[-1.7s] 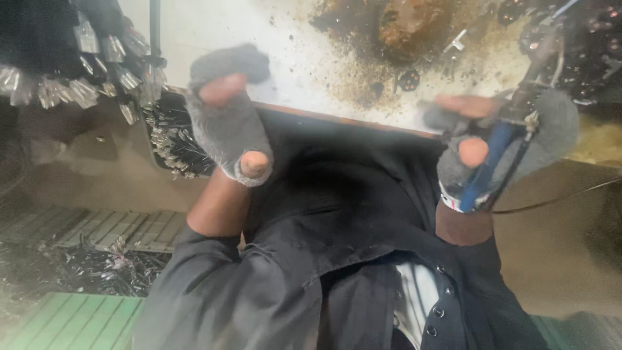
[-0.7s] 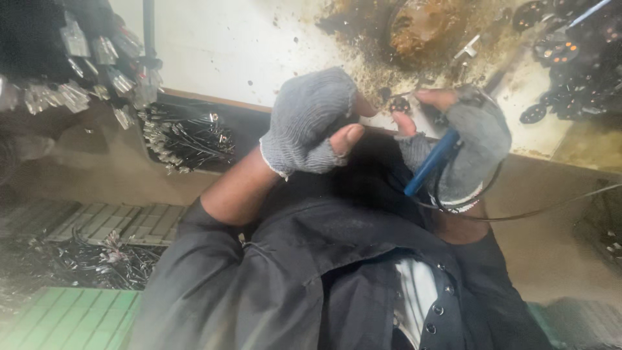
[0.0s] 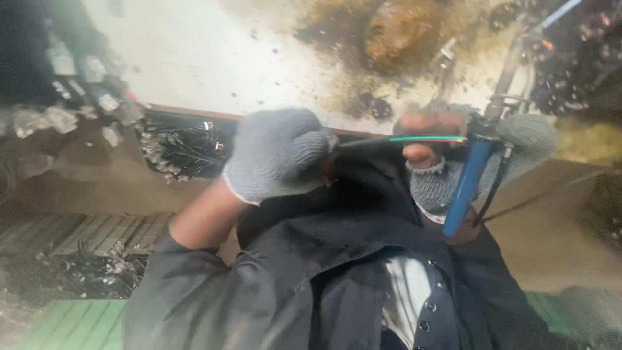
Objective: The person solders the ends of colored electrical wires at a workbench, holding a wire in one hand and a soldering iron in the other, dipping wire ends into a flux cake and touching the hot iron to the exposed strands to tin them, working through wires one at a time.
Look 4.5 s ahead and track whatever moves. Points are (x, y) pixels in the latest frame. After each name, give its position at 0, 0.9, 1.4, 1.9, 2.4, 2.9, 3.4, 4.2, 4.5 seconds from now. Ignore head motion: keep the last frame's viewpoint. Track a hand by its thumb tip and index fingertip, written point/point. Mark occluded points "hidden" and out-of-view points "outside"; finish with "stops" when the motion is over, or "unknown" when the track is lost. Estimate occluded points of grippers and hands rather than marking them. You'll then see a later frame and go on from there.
blue-handled soldering iron: (483, 139) (462, 170) (473, 161) (469, 141) (463, 131) (458, 131) (438, 148) (422, 190) (420, 188)
cable with red and green wires: (391, 140) (376, 127) (376, 147) (369, 136) (331, 54) (322, 33) (339, 42) (374, 129) (378, 124)
left hand: (320, 165)/(318, 147) (357, 142)/(363, 131) (374, 156)/(373, 131) (376, 138)/(370, 129) (352, 61)/(339, 58) (336, 42)/(325, 41) (349, 53)/(330, 47) (359, 140)/(356, 122) (356, 139)/(357, 119)
right hand: (405, 138)/(416, 132) (393, 131)/(404, 158) (389, 152)/(366, 163) (401, 142)/(404, 120) (400, 116)/(414, 108) (403, 119)/(431, 102) (418, 124)/(406, 131) (400, 179)/(412, 168) (402, 178)/(411, 166)

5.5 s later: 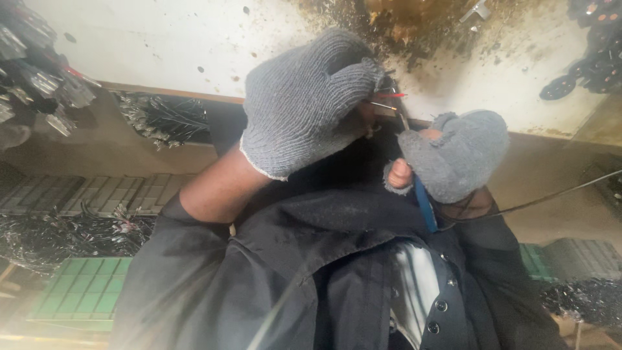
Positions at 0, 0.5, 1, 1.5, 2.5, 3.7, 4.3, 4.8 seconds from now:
blue-handled soldering iron: (414, 160) (414, 160) (418, 160) (425, 159) (410, 158) (417, 150) (449, 150) (471, 141)
left hand: (360, 119)/(370, 81) (359, 115)/(369, 81) (359, 115)/(368, 79) (361, 112)/(368, 80) (362, 113)/(368, 80) (373, 112)/(373, 82) (367, 114)/(369, 78) (363, 104)/(369, 76)
right hand: (396, 169)/(406, 163) (399, 154)/(402, 146) (399, 161)/(402, 152) (406, 158)/(410, 149) (402, 156)/(403, 155) (401, 132)/(406, 147) (414, 126)/(423, 134) (426, 135)/(438, 127)

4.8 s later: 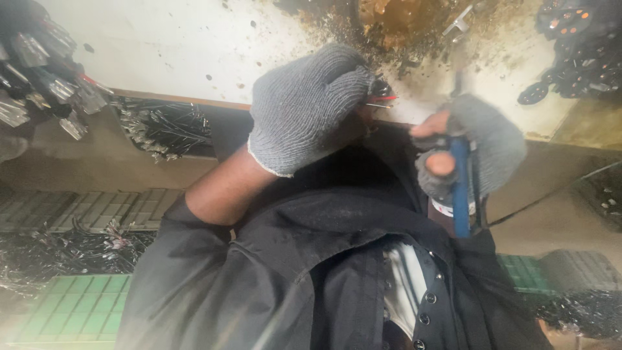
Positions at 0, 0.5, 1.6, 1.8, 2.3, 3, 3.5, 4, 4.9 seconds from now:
blue-handled soldering iron: (459, 144) (421, 165) (451, 117) (483, 125) (430, 155) (414, 146) (412, 152) (444, 143) (523, 136)
cable with red and green wires: (380, 101) (382, 101) (383, 102) (383, 102) (384, 100) (382, 96) (382, 98) (382, 97) (303, 122)
round black terminal disc: (380, 89) (380, 89) (380, 89) (380, 89) (380, 89) (380, 89) (380, 89) (380, 89) (311, 103)
left hand: (358, 112)/(363, 85) (362, 123)/(364, 89) (366, 123)/(367, 86) (366, 114)/(367, 87) (366, 112)/(366, 90) (368, 107)/(366, 86) (365, 114)/(366, 84) (365, 110)/(367, 83) (299, 127)/(294, 118)
right hand: (418, 139)/(428, 132) (399, 162)/(408, 146) (392, 106)/(396, 97) (402, 118)/(405, 107) (403, 144)/(410, 128) (393, 142)/(400, 143) (398, 141)/(398, 141) (418, 134)/(422, 122) (446, 144)/(448, 124)

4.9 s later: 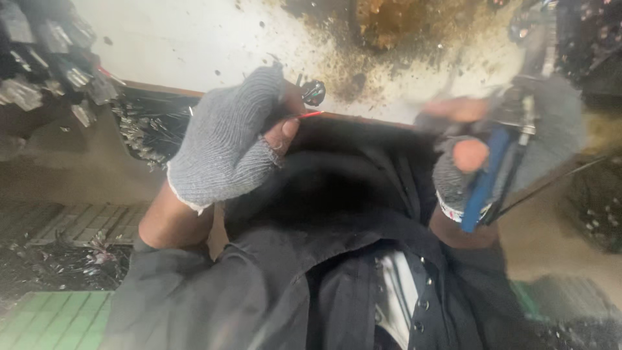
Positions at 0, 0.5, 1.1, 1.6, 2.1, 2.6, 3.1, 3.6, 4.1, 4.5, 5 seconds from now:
blue-handled soldering iron: (502, 131) (442, 116) (479, 140) (459, 151) (468, 158) (465, 166) (459, 161) (489, 132) (467, 143) (445, 152) (446, 141)
cable with red and green wires: (303, 115) (328, 116) (366, 134) (380, 139) (361, 138) (367, 154) (376, 148) (323, 54) (331, 33) (337, 139) (354, 148)
round black terminal disc: (312, 92) (321, 73) (372, 95) (367, 83) (365, 83) (363, 84) (361, 84) (360, 85) (359, 85) (358, 86) (383, 111)
left hand: (300, 118)/(295, 111) (324, 124)/(321, 110) (366, 146)/(363, 135) (370, 143)/(365, 133) (315, 147)/(306, 117) (351, 164)/(348, 126) (367, 153)/(361, 141) (334, 67)/(320, 72) (349, 38)/(328, 36) (350, 150)/(332, 139) (363, 162)/(345, 152)
right hand: (434, 140)/(435, 122) (397, 87)/(409, 71) (413, 142)/(410, 129) (380, 138)/(397, 134) (386, 145)/(399, 141) (388, 152)/(396, 146) (385, 149)/(394, 143) (419, 113)/(430, 105) (402, 115)/(412, 105) (390, 113)/(399, 99) (383, 117)/(393, 99)

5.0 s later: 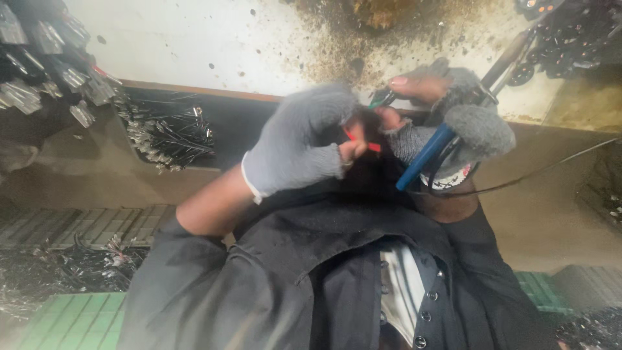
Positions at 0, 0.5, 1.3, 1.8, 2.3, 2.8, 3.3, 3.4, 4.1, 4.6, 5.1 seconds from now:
blue-handled soldering iron: (453, 124) (426, 112) (413, 112) (412, 114) (413, 112) (405, 151) (399, 149) (399, 150) (404, 151) (398, 152) (395, 151)
cable with red and green wires: (356, 137) (360, 96) (361, 90) stops
round black terminal disc: (383, 96) (360, 82) stops
left hand: (364, 150)/(346, 141) (351, 102)/(350, 93) (360, 101)/(344, 90) (354, 97)/(352, 82) (359, 98)/(350, 86) (355, 107)/(354, 79) (356, 115)/(354, 88) (354, 113)/(354, 88) (354, 105)/(347, 87) (353, 115)/(350, 92) (356, 112)/(349, 91)
right hand: (385, 104)/(394, 83) (376, 91)/(384, 75) (375, 93)/(383, 77) (370, 92)/(383, 73) (368, 93)/(380, 76) (375, 149)/(387, 134) (374, 148)/(387, 133) (373, 149)/(387, 133) (368, 144)/(383, 127) (369, 145)/(387, 127) (370, 141)/(388, 122)

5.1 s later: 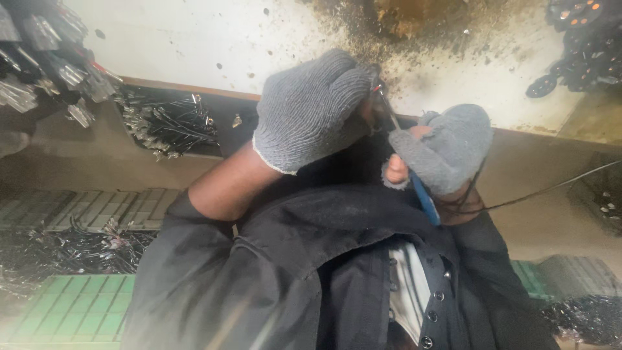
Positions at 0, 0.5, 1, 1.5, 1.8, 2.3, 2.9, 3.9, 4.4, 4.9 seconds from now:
blue-handled soldering iron: (406, 157) (419, 157) (574, 178) (534, 128) (549, 136) (437, 108) (415, 123) (528, 102) (507, 126) (525, 154)
cable with red and green wires: (375, 89) (377, 89) (374, 89) (375, 88) (376, 87) (375, 91) (356, 94) hidden hidden hidden
round black terminal disc: (541, 87) (541, 87) (541, 87) (492, 82) (499, 69) (498, 68) (498, 68) hidden hidden hidden
left hand: (367, 114)/(362, 94) (366, 110)/(362, 93) (366, 94)/(356, 92) (368, 92)/(359, 88) (363, 87)/(362, 86) (379, 92)/(365, 85) (346, 117)/(348, 92) (404, 146)/(440, 111) (305, 43)/outside unknown
right hand: (380, 145)/(401, 128) (380, 144)/(402, 126) (490, 137)/(533, 136) (488, 93)/(524, 87) (485, 100)/(524, 96) (380, 93)/(388, 78) (390, 109)/(387, 95) (468, 84)/(488, 75) (454, 111)/(465, 98) (471, 128)/(476, 108)

